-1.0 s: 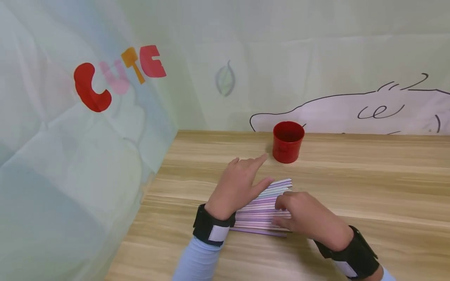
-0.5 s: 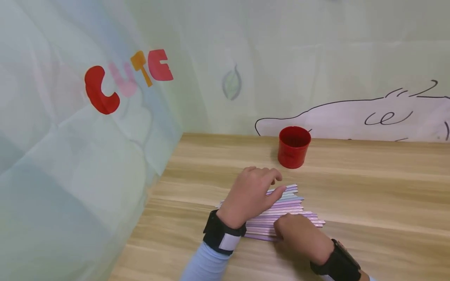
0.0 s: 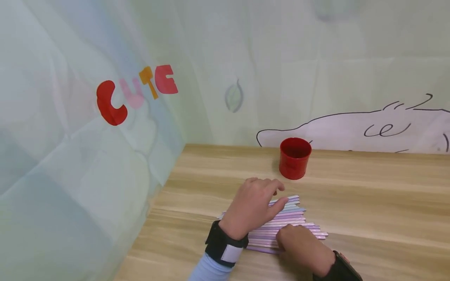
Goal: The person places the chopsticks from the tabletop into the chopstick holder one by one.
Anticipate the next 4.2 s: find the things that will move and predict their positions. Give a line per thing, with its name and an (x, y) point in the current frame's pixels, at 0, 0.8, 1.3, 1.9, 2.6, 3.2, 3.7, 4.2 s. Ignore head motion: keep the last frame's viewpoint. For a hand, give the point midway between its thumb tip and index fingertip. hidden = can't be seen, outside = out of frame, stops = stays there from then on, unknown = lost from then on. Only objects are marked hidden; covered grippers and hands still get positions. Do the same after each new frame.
purple chopstick: (257, 248) (283, 219) (291, 204) (299, 194) (340, 165) (339, 158) (319, 152) (311, 155)
cream chopstick: (285, 247) (285, 247) (285, 247) (285, 247) (285, 247) (285, 247) (290, 250) (295, 246)
left hand: (275, 194) (279, 199) (284, 202) (286, 197) (298, 206) (308, 248) (305, 249) (307, 246)
right hand: (275, 248) (277, 216) (300, 192) (304, 187) (349, 164) (342, 158) (320, 149) (310, 153)

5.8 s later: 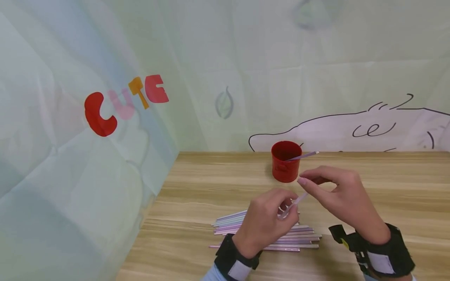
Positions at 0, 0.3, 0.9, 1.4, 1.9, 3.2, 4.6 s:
cream chopstick: (288, 210) (286, 202) (287, 197) (301, 179) (310, 166) (316, 155) (299, 157)
pink chopstick: (266, 249) (266, 249) (266, 249) (266, 249) (266, 249) (266, 249) (233, 242)
left hand: (287, 202) (284, 196) (283, 193) (289, 205) (285, 216) (278, 244) (283, 237)
right hand: (291, 180) (287, 189) (289, 188) (306, 172) (322, 159) (322, 153) (310, 156)

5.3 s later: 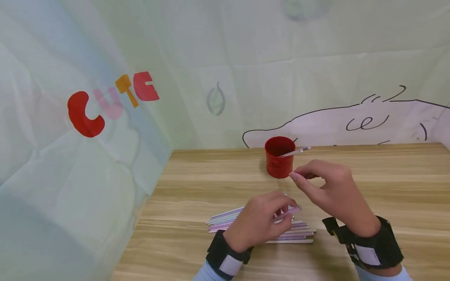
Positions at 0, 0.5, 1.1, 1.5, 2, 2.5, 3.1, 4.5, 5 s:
pink chopstick: (278, 218) (272, 207) (275, 204) (277, 196) (290, 171) (307, 156) (304, 154) (293, 153) (293, 152)
cream chopstick: (271, 241) (271, 241) (271, 241) (271, 241) (271, 241) (271, 241) (271, 241) (296, 237) (296, 227)
left hand: (285, 211) (276, 197) (276, 192) (274, 192) (282, 202) (287, 217) (286, 233) (281, 235) (285, 226)
right hand: (284, 177) (276, 189) (276, 190) (283, 180) (306, 160) (321, 151) (312, 150) (296, 153) (294, 158)

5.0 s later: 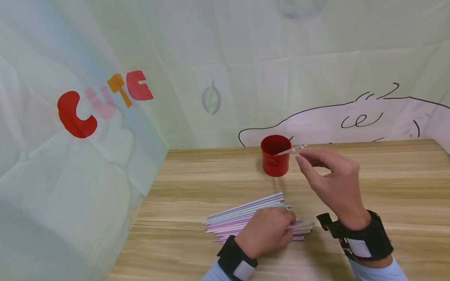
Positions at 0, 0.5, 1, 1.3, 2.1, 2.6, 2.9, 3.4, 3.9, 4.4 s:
cream chopstick: (292, 227) (281, 217) (274, 198) (273, 195) (278, 193) (286, 173) (293, 162) (303, 151) (300, 151) (293, 151)
left hand: (282, 224) (280, 213) (270, 194) (267, 190) (270, 192) (278, 205) (281, 209) (279, 220) (273, 228) (268, 230)
right hand: (290, 157) (284, 164) (281, 167) (276, 173) (275, 179) (292, 164) (301, 155) (311, 148) (302, 149) (294, 150)

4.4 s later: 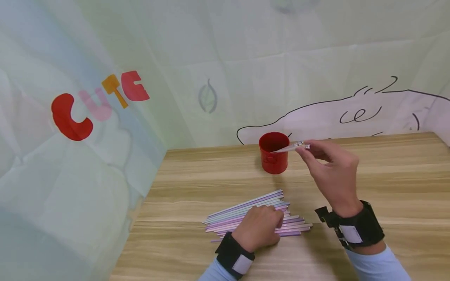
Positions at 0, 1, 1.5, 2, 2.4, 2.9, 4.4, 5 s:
purple chopstick: (284, 234) (282, 228) (278, 217) (271, 199) (263, 197) (265, 198) (298, 147) (293, 147)
left hand: (268, 228) (270, 225) (276, 212) (267, 194) (262, 184) (263, 184) (280, 210) (275, 222)
right hand: (291, 148) (288, 150) (287, 153) (283, 157) (271, 170) (265, 179) (301, 145) (293, 145)

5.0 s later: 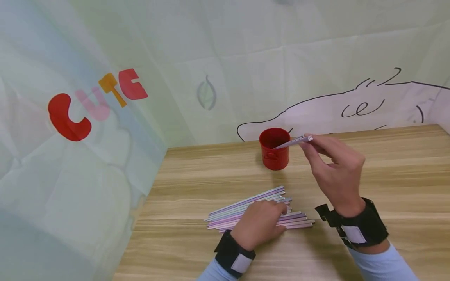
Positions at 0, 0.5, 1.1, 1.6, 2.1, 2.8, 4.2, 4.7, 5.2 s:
pink chopstick: (288, 226) (288, 226) (284, 229) (275, 258) (271, 262) (282, 218) (271, 184) (289, 156) (300, 144)
left hand: (276, 219) (269, 222) (267, 222) (278, 240) (285, 259) (280, 214) (263, 183) (276, 195) (283, 207)
right hand: (293, 141) (292, 144) (289, 146) (290, 146) (288, 148) (284, 152) (274, 169) (291, 151) (307, 140)

